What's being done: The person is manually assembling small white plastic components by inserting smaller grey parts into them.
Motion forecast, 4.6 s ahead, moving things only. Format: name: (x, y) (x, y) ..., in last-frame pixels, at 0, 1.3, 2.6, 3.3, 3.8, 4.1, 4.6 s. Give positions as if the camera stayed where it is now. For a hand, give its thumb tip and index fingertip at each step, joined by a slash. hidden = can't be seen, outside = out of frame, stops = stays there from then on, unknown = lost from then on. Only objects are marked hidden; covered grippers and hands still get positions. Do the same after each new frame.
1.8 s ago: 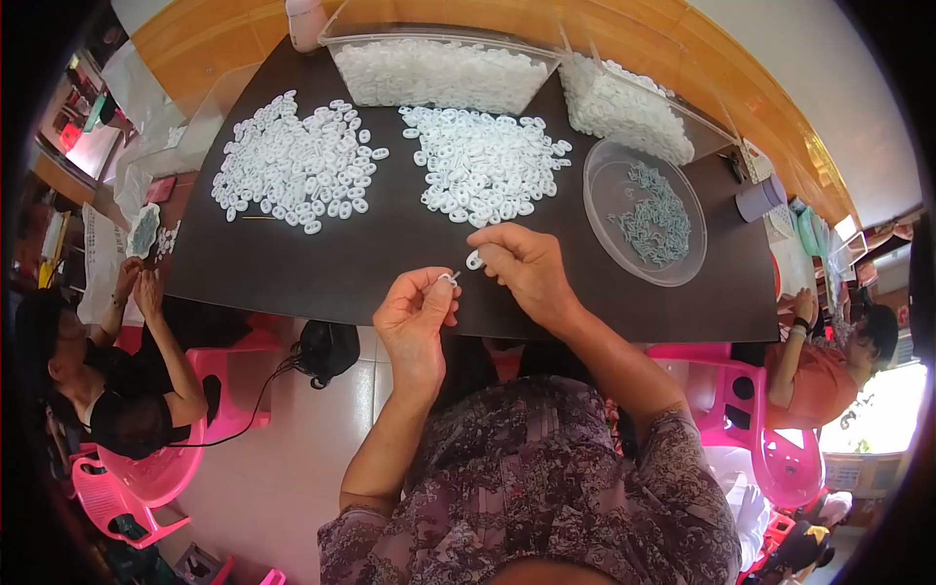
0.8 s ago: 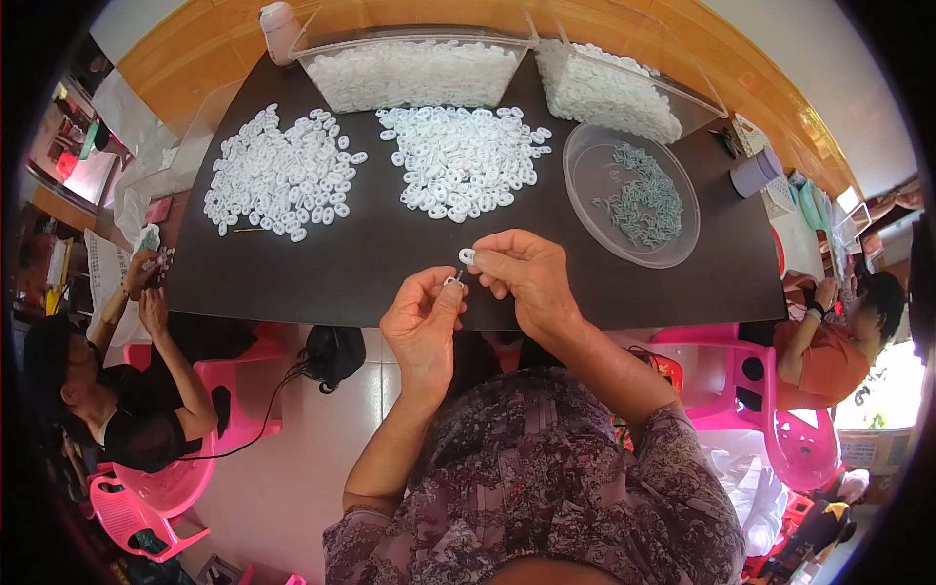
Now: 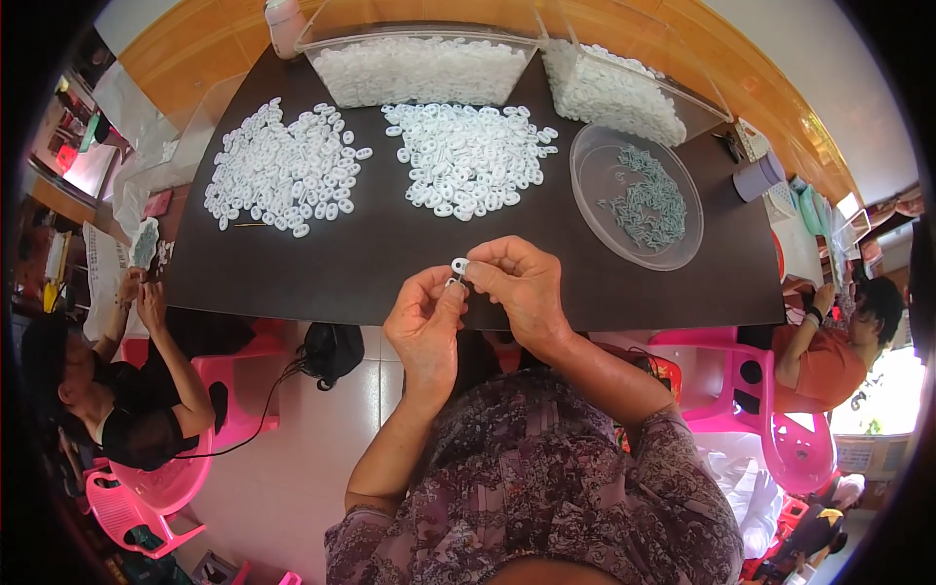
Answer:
white plastic oval piece: (453, 284) (450, 285) (450, 296) (449, 297) (448, 300) stops
white plastic oval piece: (461, 266) (454, 276) (453, 289) (452, 290) (450, 293) (453, 299) (453, 303)
left hand: (457, 283)/(453, 272) (448, 282)/(445, 263) (435, 290)/(443, 277) (434, 290)/(442, 276) (430, 296)/(438, 280) (434, 304)/(442, 291) (433, 306)/(443, 297)
right hand: (470, 265)/(472, 259) (463, 293)/(461, 264) (461, 306)/(459, 278) (458, 309)/(455, 277) (452, 310)/(456, 281) (452, 310)/(459, 285) (453, 309)/(458, 291)

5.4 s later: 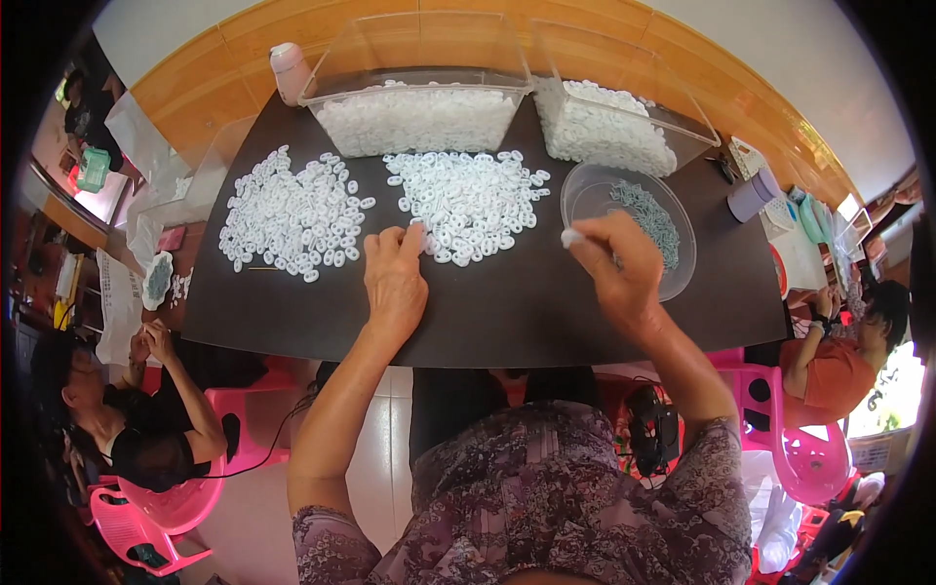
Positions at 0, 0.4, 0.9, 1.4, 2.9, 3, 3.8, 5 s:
white plastic oval piece: hidden hidden (437, 266) hidden (484, 313) (483, 314) (480, 320) (476, 331)
left hand: (402, 262)/(418, 230) (425, 272)/(442, 241) (435, 276)/(436, 255) (431, 275)/(426, 269) (481, 307)/(484, 310) (480, 308)/(483, 310) (480, 322)/(482, 313) (480, 332)/(479, 325)
right hand: (578, 247)/(578, 233) (619, 108)/(622, 96) (608, 124)/(605, 106) (627, 223)/(627, 215) (520, 311)/(515, 303) (516, 313)/(511, 306) (500, 325)/(500, 315) (485, 332)/(487, 322)

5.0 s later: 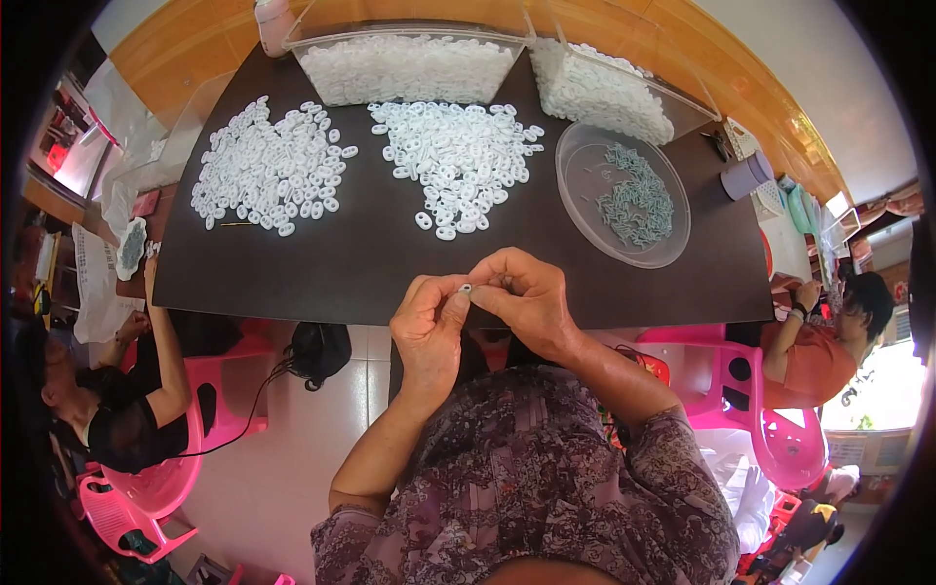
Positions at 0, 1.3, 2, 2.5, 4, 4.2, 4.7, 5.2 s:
white plastic oval piece: (464, 290) (399, 270) (425, 270) (445, 277) (452, 285) (449, 285) (454, 291) (450, 295)
small grey pin: (471, 288) (411, 267) (437, 270) (456, 279) hidden hidden hidden hidden
white plastic oval piece: (424, 221) hidden (452, 261) (464, 268) (452, 277) (449, 278) (455, 282) (451, 286)
left hand: (468, 290)/(467, 283) (399, 272)/(398, 262) (426, 274)/(424, 256) (443, 279)/(443, 267) (447, 286)/(444, 263) (445, 287)/(441, 264) (440, 286)/(442, 272) (437, 295)/(438, 274)
right hand: (473, 291)/(475, 280) (426, 227)/(419, 219) (460, 263)/(447, 254) (472, 265)/(460, 259) (469, 275)/(458, 268) (465, 286)/(454, 270) (461, 297)/(456, 265) (458, 304)/(456, 275)

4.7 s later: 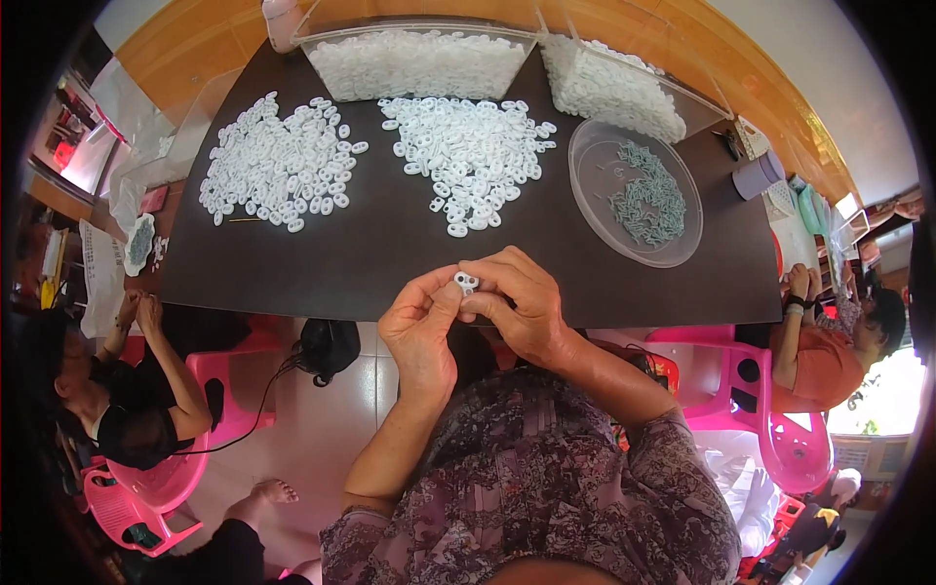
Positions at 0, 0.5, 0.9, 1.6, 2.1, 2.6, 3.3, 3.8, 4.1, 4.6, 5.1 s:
white plastic oval piece: (465, 288) (461, 292) (462, 296) (457, 299) (457, 300) (456, 301) (453, 304) (457, 308) (461, 308) (463, 321) (458, 310)
white plastic oval piece: (467, 279) (462, 284) (461, 288) (458, 290) (458, 293) (456, 294) (455, 298) (458, 303) stops
left hand: (451, 283)/(454, 269) (448, 292)/(449, 271) (446, 297)/(445, 272) (448, 298)/(447, 274) (446, 297)/(445, 274) (448, 300)/(451, 278) (436, 302)/(444, 288) (439, 312)/(444, 293) (440, 310)/(450, 299) (442, 323)/(453, 306) (449, 314)/(458, 308)
right hand: (473, 295)/(467, 263) (469, 302)/(468, 273) (471, 302)/(467, 275) (470, 289)/(466, 284) (462, 309)/(465, 285) (460, 315)/(464, 287) (454, 317)/(461, 288) (453, 313)/(463, 289) (455, 312)/(468, 292) (454, 324)/(470, 299) (449, 315)/(464, 301)

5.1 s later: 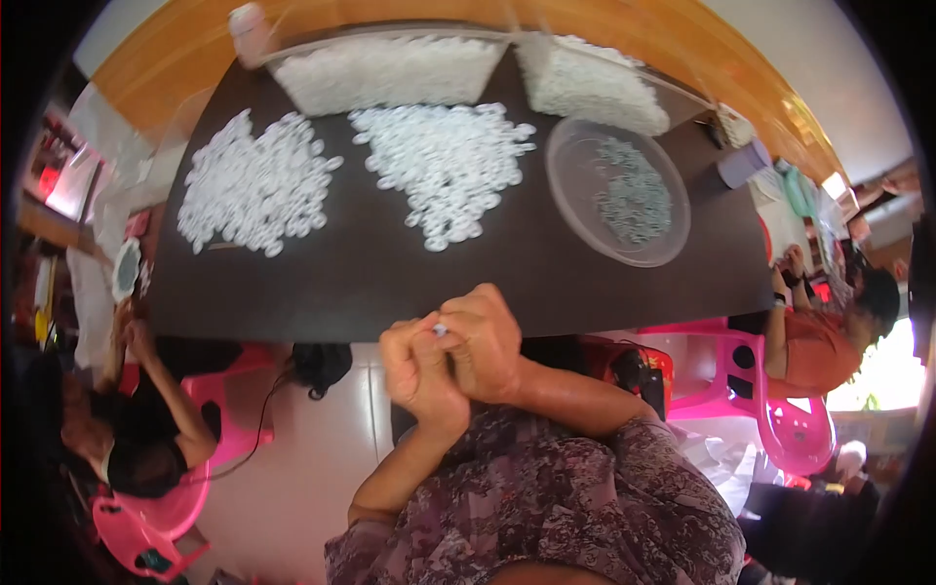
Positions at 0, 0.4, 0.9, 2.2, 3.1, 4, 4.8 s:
white plastic oval piece: hidden hidden hidden (432, 278) (442, 297) (433, 303) (431, 307)
small grey pin: hidden hidden hidden (556, 208) (452, 298) (443, 305) hidden
left hand: (429, 334)/(439, 327) (382, 249)/(384, 235) (400, 224)/(397, 219) (427, 276)/(434, 269) (433, 295)/(439, 287) (436, 305)/(435, 292) (436, 314)/(433, 294)
right hand: (430, 334)/(444, 320) (596, 150)/(593, 146) (627, 59)/(628, 53) (567, 210)/(568, 203) (464, 295)/(458, 286) (459, 304)/(452, 291) (451, 304)/(451, 294)

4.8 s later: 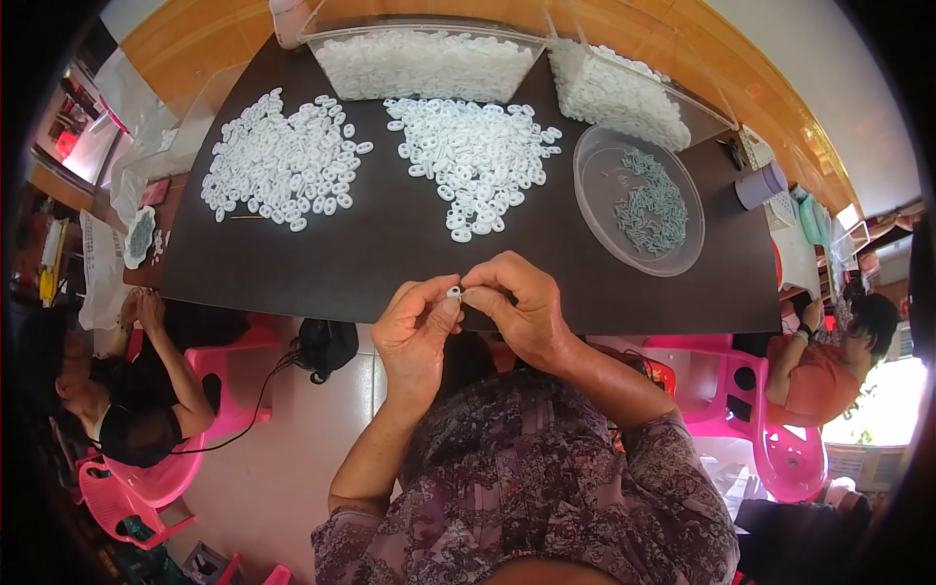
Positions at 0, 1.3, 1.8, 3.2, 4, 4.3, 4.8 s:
white plastic oval piece: (453, 292) (424, 283) (423, 283) (422, 260) (420, 264) (421, 265) (435, 271)
small grey pin: hidden (436, 282) (435, 281) (432, 257) (432, 262) (431, 263) (446, 269)
white plastic oval piece: hidden hidden hidden hidden hidden (449, 243) (456, 271)
left hand: (458, 300)/(457, 279) (424, 288)/(421, 269) (424, 288)/(424, 271) (421, 262)/(419, 245) (421, 267)/(420, 251) (420, 268)/(420, 252) (435, 274)/(434, 259)
right hand: (473, 291)/(474, 282) (496, 255)/(490, 246) (465, 237)/(467, 233) (478, 234)/(481, 230) (456, 233)/(462, 231) (457, 248)/(453, 240) (462, 274)/(454, 263)

